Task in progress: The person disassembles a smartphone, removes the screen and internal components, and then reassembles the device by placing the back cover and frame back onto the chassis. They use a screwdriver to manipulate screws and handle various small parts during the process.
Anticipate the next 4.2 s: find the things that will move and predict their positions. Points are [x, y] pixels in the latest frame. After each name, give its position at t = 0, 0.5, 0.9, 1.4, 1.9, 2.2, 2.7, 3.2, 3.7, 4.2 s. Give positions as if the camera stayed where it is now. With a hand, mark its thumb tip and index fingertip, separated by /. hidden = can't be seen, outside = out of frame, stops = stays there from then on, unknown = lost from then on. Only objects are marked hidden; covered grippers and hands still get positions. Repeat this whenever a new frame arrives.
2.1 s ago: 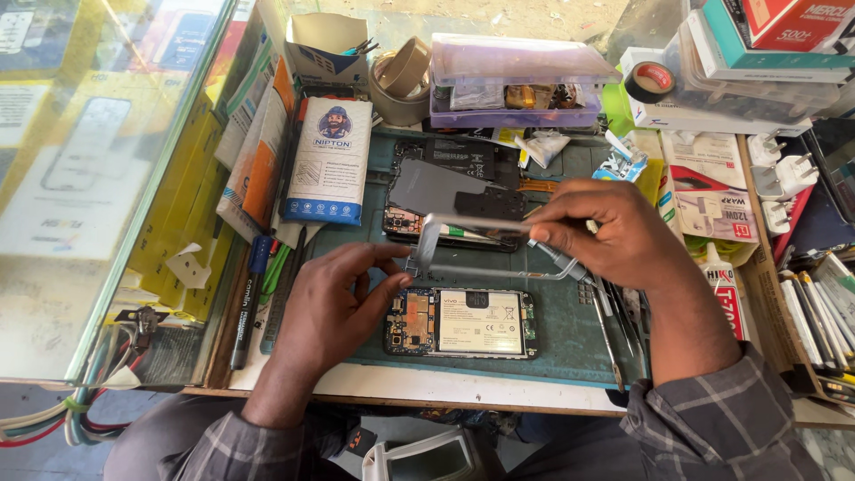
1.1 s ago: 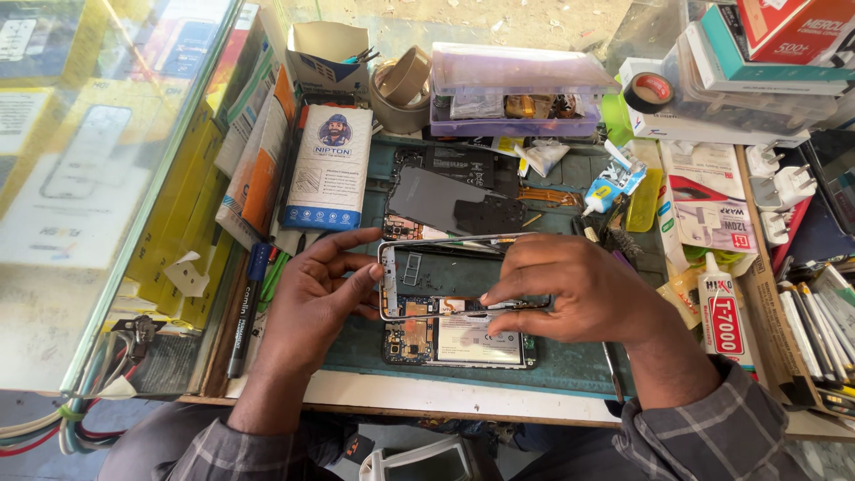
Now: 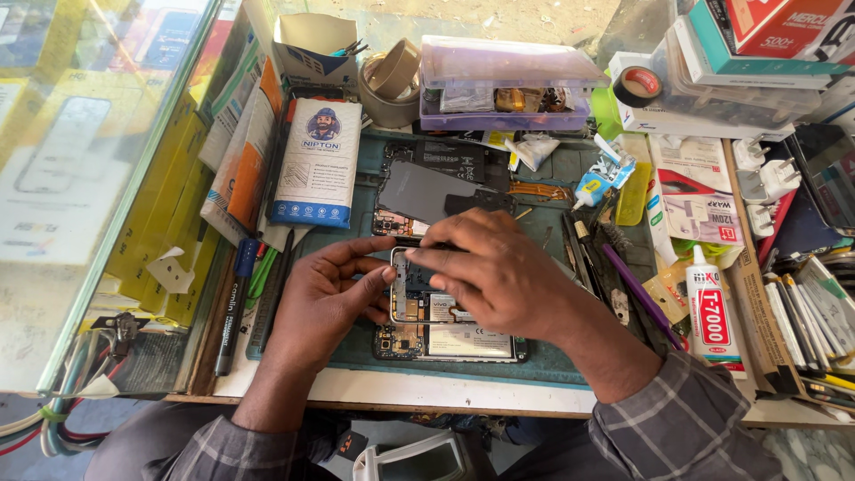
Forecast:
silver phone frame: [461, 285] [449, 271] [416, 245] [389, 212] [388, 211] [391, 214] [396, 218] [398, 222] [416, 228] [414, 239]
grey precision screwdriver: [561, 269] [561, 269] [553, 253] [490, 240] [497, 234] [495, 227] [492, 237] [569, 193] [598, 262] [602, 265]
left hand: [390, 274]/[392, 243] [368, 258]/[370, 228] [323, 244]/[323, 215] [293, 237]/[288, 204] [294, 236]/[289, 205] [297, 237]/[292, 207] [305, 239]/[299, 210] [305, 241]/[299, 210] [326, 241]/[322, 211] [324, 249]/[319, 219]
right hand: [434, 285]/[414, 255] [582, 209]/[583, 205] [563, 272]/[577, 253] [489, 251]/[489, 229] [496, 244]/[495, 225] [489, 244]/[487, 227] [482, 248]/[482, 238] [547, 204]/[547, 205] [589, 273]/[605, 245] [591, 279]/[620, 252]

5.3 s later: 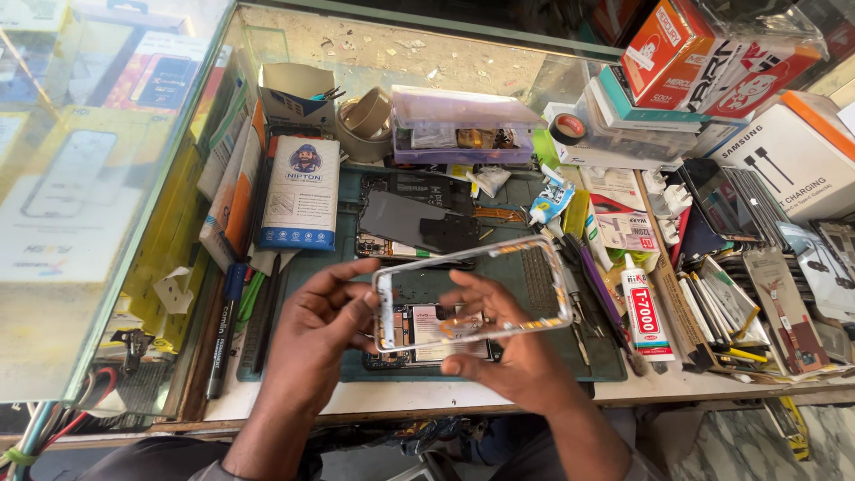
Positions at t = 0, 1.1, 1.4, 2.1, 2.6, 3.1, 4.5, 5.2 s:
silver phone frame: [472, 294] [431, 317] [426, 327] [434, 333] [432, 337] [427, 337] [422, 335] [417, 336]
left hand: [372, 299]/[373, 267] [341, 308]/[356, 286] [373, 337]/[367, 270] [388, 389]/[386, 290] [391, 389]/[391, 297] [390, 390]/[390, 298] [375, 384]/[378, 292] [374, 390]/[376, 294]
right hand: [446, 368]/[455, 277] [470, 361]/[458, 280] [472, 366]/[453, 290] [476, 366]/[460, 301] [435, 361]/[432, 343] [432, 366]/[430, 352] [414, 363]/[415, 352] [409, 360]/[408, 348]

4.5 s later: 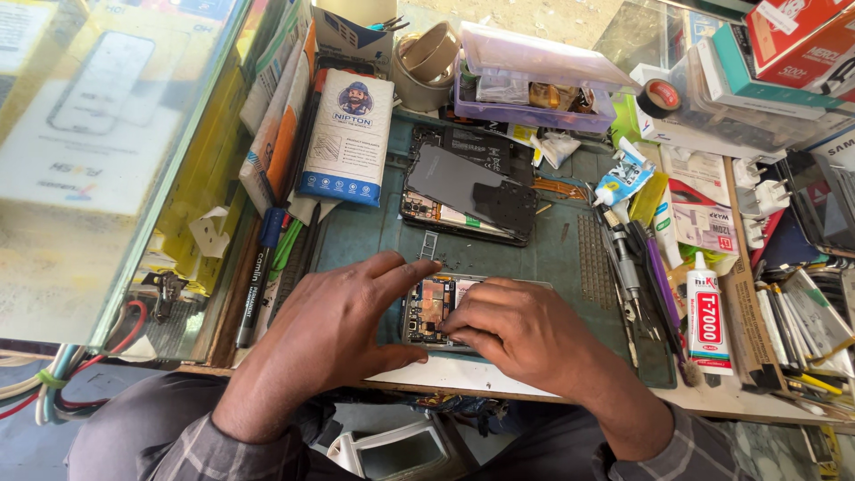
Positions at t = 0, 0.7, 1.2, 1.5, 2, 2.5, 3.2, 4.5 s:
silver phone frame: [470, 314] [465, 315] [465, 314] [463, 315] [470, 313] [481, 313] [487, 307] [474, 378]
left hand: [415, 360]/[431, 262] [414, 366]/[428, 264] [411, 362]/[424, 266] [409, 364]/[419, 270] [411, 365]/[421, 268] [410, 356]/[430, 259] [419, 333]/[440, 252] [394, 395]/[408, 329]
right hand: [457, 342]/[458, 330] [452, 338]/[451, 325] [456, 339]/[450, 329] [459, 341]/[449, 330] [472, 352]/[441, 333] [518, 356]/[531, 270] [519, 353]/[543, 264] [517, 443]/[526, 384]

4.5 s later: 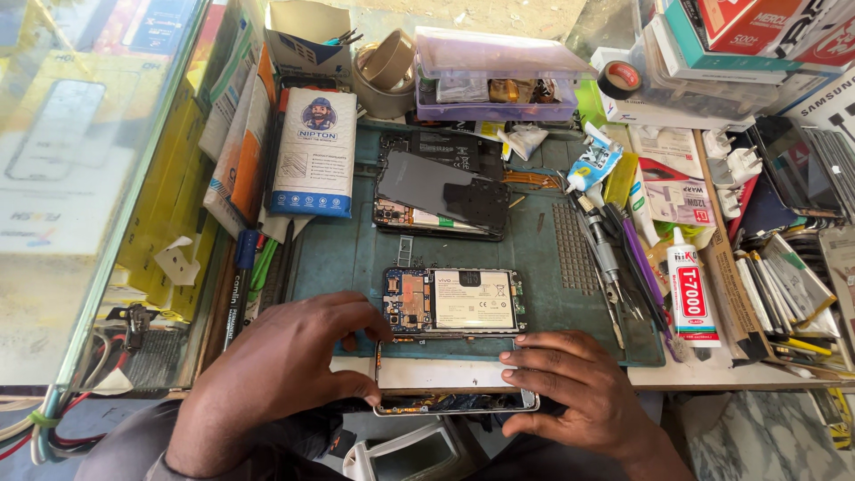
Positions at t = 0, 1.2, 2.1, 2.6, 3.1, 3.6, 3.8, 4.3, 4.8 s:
left hand: [375, 400]/[385, 334] [373, 315]/[356, 305] [371, 317]/[358, 298] [374, 299]/[358, 284] [373, 303]/[358, 286] stops
right hand: [507, 435]/[510, 376] [506, 273]/[505, 235] [490, 247]/[488, 188] [499, 220]/[503, 198] [491, 234]/[490, 211] [472, 242]/[473, 182] [473, 241]/[471, 182] [474, 244]/[469, 177] [473, 241]/[477, 177]

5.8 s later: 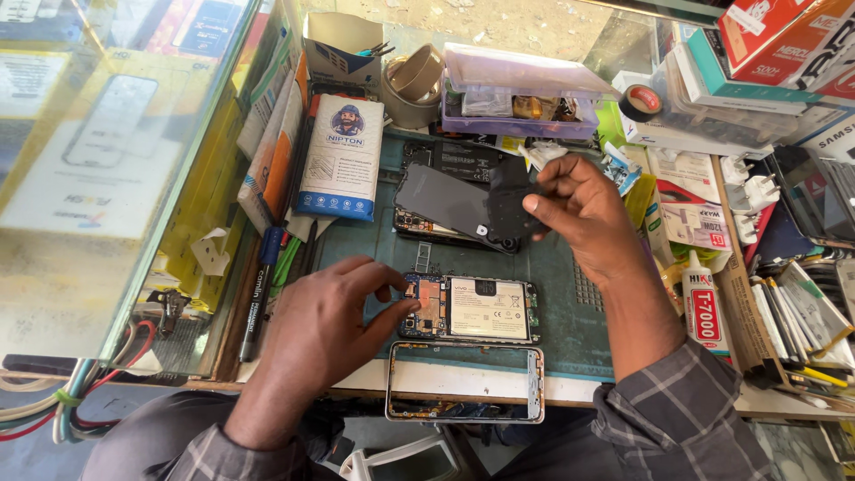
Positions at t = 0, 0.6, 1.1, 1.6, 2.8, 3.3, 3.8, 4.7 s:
black motherboard cover plate: [514, 202] [471, 241] [439, 280] [430, 302] stops
left hand: [412, 306]/[396, 293] [434, 270]/[433, 254] [404, 304]/[399, 293] [395, 306]/[390, 299] [394, 314]/[388, 302] [397, 317]/[389, 298] [397, 319]/[396, 291] [420, 325]/[413, 308]
right hand: [528, 204]/[540, 176] [484, 257]/[481, 229] [454, 276]/[452, 250] [444, 294]/[439, 272] [442, 298]/[437, 277] [441, 300]/[437, 276] [436, 313]/[435, 274] [443, 313]/[442, 275]

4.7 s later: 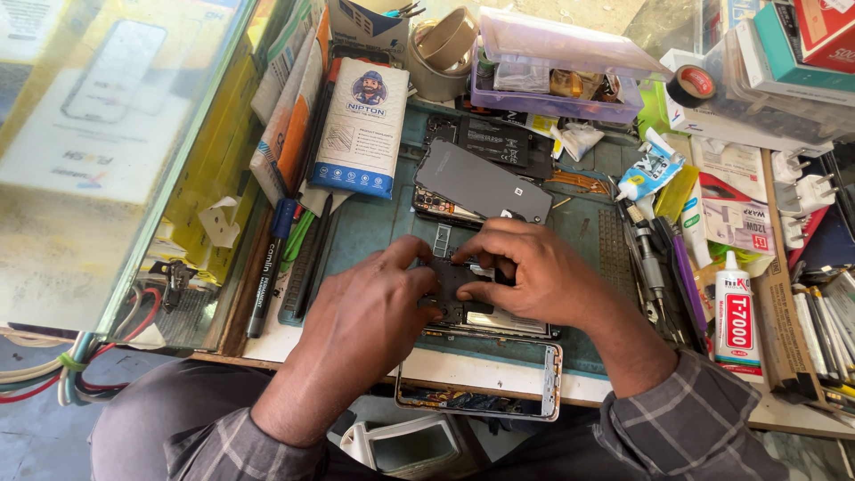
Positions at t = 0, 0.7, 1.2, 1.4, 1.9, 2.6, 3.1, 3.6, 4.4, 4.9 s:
left hand: [435, 313]/[428, 294] [441, 315]/[439, 285] [441, 316]/[448, 281] [441, 315]/[449, 282] [439, 318]/[445, 284] [414, 291]/[428, 271] [421, 303]/[428, 274] [427, 315]/[425, 277] [431, 320]/[447, 290] [430, 321]/[444, 288]
right hand: [460, 302]/[460, 262] [465, 315]/[461, 265] [472, 311]/[464, 265] [481, 322]/[473, 267] [483, 314]/[480, 266] [472, 313]/[466, 269] [463, 307]/[457, 281] [461, 306]/[459, 287] [504, 246]/[500, 237] [529, 357]/[524, 327]

